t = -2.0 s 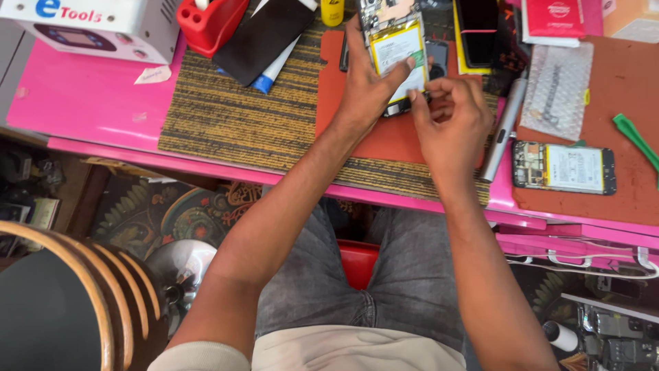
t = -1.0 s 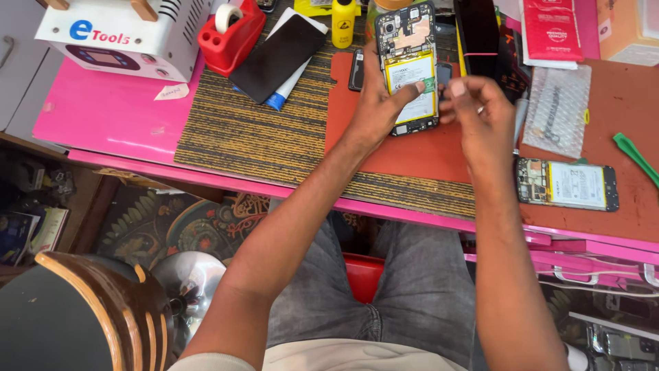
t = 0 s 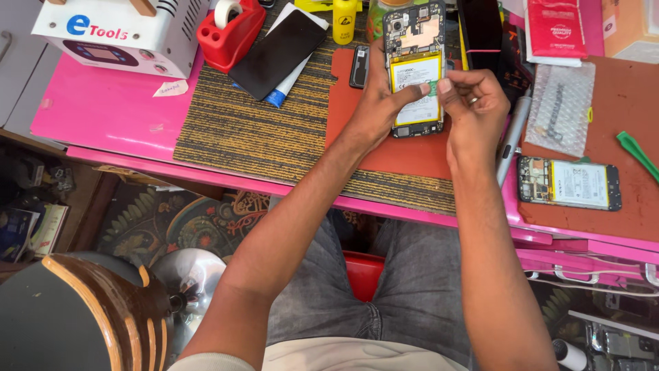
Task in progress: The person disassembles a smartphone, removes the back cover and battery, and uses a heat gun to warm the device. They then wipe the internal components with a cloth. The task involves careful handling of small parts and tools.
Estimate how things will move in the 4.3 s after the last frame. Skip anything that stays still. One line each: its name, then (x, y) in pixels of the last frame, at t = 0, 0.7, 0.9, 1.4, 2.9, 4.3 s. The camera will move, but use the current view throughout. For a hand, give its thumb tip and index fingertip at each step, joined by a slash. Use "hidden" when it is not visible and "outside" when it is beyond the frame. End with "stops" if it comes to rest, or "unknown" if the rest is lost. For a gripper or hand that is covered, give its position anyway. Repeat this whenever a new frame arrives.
opened smartphone chassis: (415, 69) (413, 67) (418, 66) (423, 93) (440, 138) (448, 137)
yellow-edged phone battery: (416, 89) (414, 83) (420, 84) (439, 104) (453, 115) (460, 126)
left hand: (425, 90)/(401, 35) (424, 86)/(399, 31) (423, 84)/(406, 28) (360, 65)/(445, 66) (431, 101)/(443, 134) (453, 86)/(476, 124)
right hand: (438, 84)/(450, 78) (426, 96)/(440, 82) (429, 96)/(446, 82) (480, 74)/(477, 80) (430, 134)/(432, 148) (456, 128)/(453, 147)

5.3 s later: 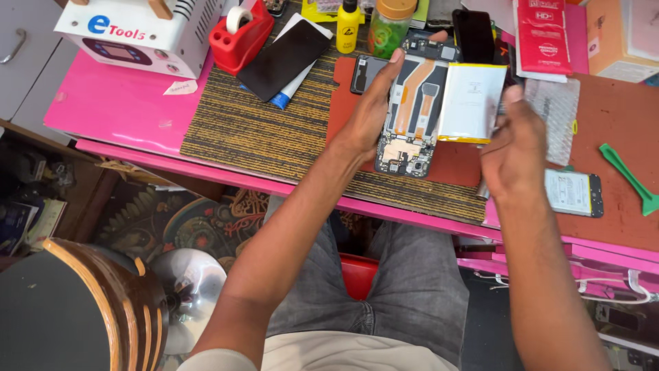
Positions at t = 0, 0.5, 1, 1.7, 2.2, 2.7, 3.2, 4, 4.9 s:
opened smartphone chassis: (413, 107) (408, 130) (348, 100) (317, 108) (318, 126) (305, 122) stops
yellow-edged phone battery: (471, 102) (455, 133) (459, 137) (415, 146) (418, 155) (419, 155) (422, 147) stops
left hand: (401, 52)/(444, 37) (403, 68)/(446, 80) (325, 43)/(375, 68) (292, 56)/(337, 85) (318, 98)/(312, 81) (402, 174)/(405, 148) (403, 167)/(409, 139) (402, 171)/(408, 138) (389, 166)/(401, 141)
right hand: (516, 94)/(506, 89) (476, 123)/(456, 111) (460, 138)/(465, 127) (423, 156)/(419, 140) (437, 161)/(437, 137) (429, 173)/(430, 144) (428, 164)/(433, 133) (428, 174)/(425, 135) (436, 172)/(441, 124)

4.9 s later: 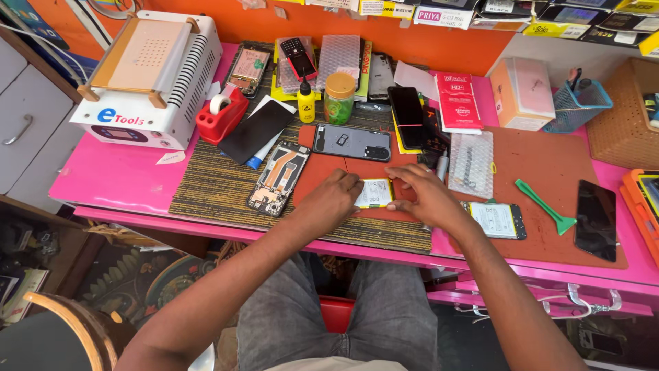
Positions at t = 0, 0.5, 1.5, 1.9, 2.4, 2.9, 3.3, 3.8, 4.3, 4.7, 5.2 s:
opened smartphone chassis: (279, 178) (279, 178) (279, 178) (279, 178) (279, 178) (279, 178) (279, 178) (279, 178) (279, 178) (290, 161) (287, 162)
yellow-edged phone battery: (373, 193) (368, 187) (373, 172) (365, 181) (364, 181) (365, 178) (366, 175) (370, 175) (369, 173) (396, 150) (406, 132)
left hand: (351, 208)/(358, 187) (357, 202)/(366, 175) (360, 183)/(366, 169) (354, 193)/(356, 167) (345, 192)/(354, 168) (345, 191)/(353, 163) (345, 190)/(353, 159) (348, 189)/(355, 160) (343, 181)/(350, 151) (299, 160)/(296, 148) (330, 179)/(324, 144)
right hand: (389, 210)/(387, 171) (378, 211)/(387, 177) (387, 189)/(390, 181) (377, 198)/(378, 172) (376, 202)/(380, 173) (379, 200)/(381, 171) (381, 197)/(385, 168) (384, 198)/(387, 169) (384, 196)/(389, 158) (408, 170)/(418, 139) (403, 151)/(430, 130)

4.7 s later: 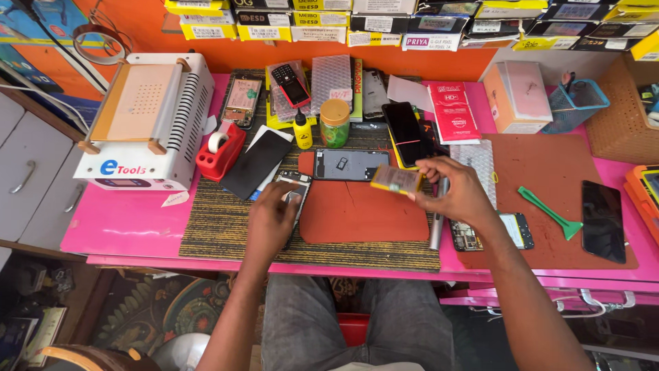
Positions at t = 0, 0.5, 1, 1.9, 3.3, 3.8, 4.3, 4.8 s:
opened smartphone chassis: (291, 198) (289, 208) (289, 208) (287, 205) (289, 203) (320, 212) (328, 218) (330, 196)
yellow-edged phone battery: (396, 180) (405, 159) (400, 163) (379, 170) stops
left hand: (300, 200)/(297, 187) (333, 216)/(324, 183) (383, 188)/(363, 161) (319, 222)/(316, 217) (300, 220)/(266, 197) (316, 237)/(293, 191) (334, 248)/(305, 203) (327, 226)/(286, 173)
right hand: (411, 198)/(418, 165) (404, 177)/(429, 155) (397, 178)/(425, 162) (368, 186)/(399, 171) (392, 177)/(402, 170) (368, 198)/(372, 187) (349, 201)/(350, 186) (369, 190)/(362, 189)

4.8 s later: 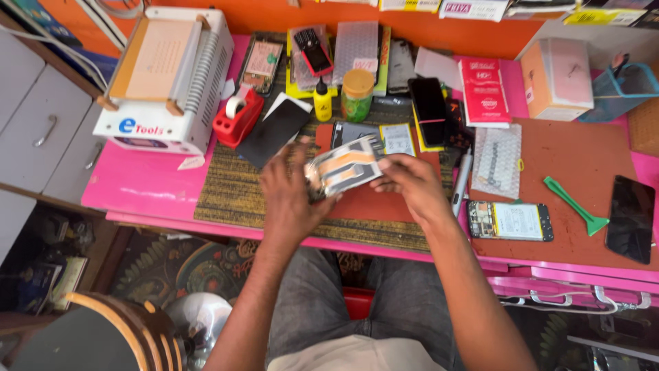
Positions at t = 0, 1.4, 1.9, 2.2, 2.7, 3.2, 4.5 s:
opened smartphone chassis: (345, 168) (361, 148) (364, 160) (361, 163) (355, 172) (361, 169) (364, 171)
left hand: (339, 199)/(301, 141) (343, 142)/(356, 112) (350, 152)/(348, 118) (340, 154)/(355, 113) (327, 150)/(351, 116) (338, 156)/(361, 120) (338, 165)/(362, 120)
right hand: (385, 164)/(377, 163) (362, 163)/(364, 166) (376, 168)/(368, 171) (363, 167)/(372, 170) (370, 167)/(370, 182) (360, 183)/(361, 171) (365, 195)/(369, 181)

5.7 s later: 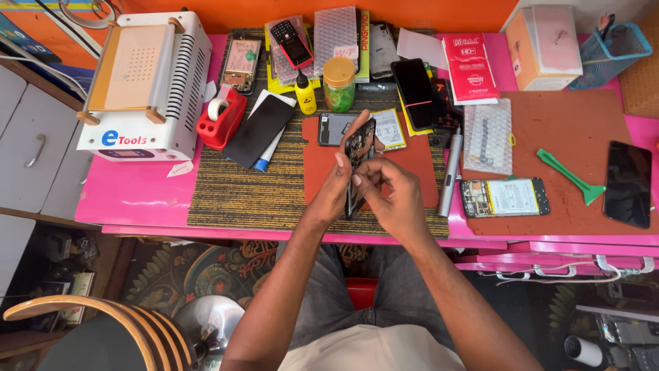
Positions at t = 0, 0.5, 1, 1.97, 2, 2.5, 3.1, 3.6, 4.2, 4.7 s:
opened smartphone chassis: (357, 163) (364, 155) (358, 157) (365, 166) (367, 166) (375, 152) (369, 166) (367, 163) (353, 137) (344, 141)
left hand: (334, 156)/(363, 118) (338, 150)/(366, 109) (333, 151)/(358, 111) (344, 144)/(370, 115) (343, 145)/(371, 116) (372, 152)/(373, 109) (354, 140)/(372, 111) (348, 136)/(368, 107) (347, 144)/(342, 94) (321, 131)/(313, 99)
right hand: (355, 179)/(357, 174) (363, 176)/(361, 179) (354, 175)/(356, 165) (366, 177)/(367, 178) (365, 178)/(368, 178) (374, 164)/(375, 168) (376, 170)/(379, 171) (374, 169)/(379, 170) (363, 173)/(360, 173) (370, 157)/(376, 162)

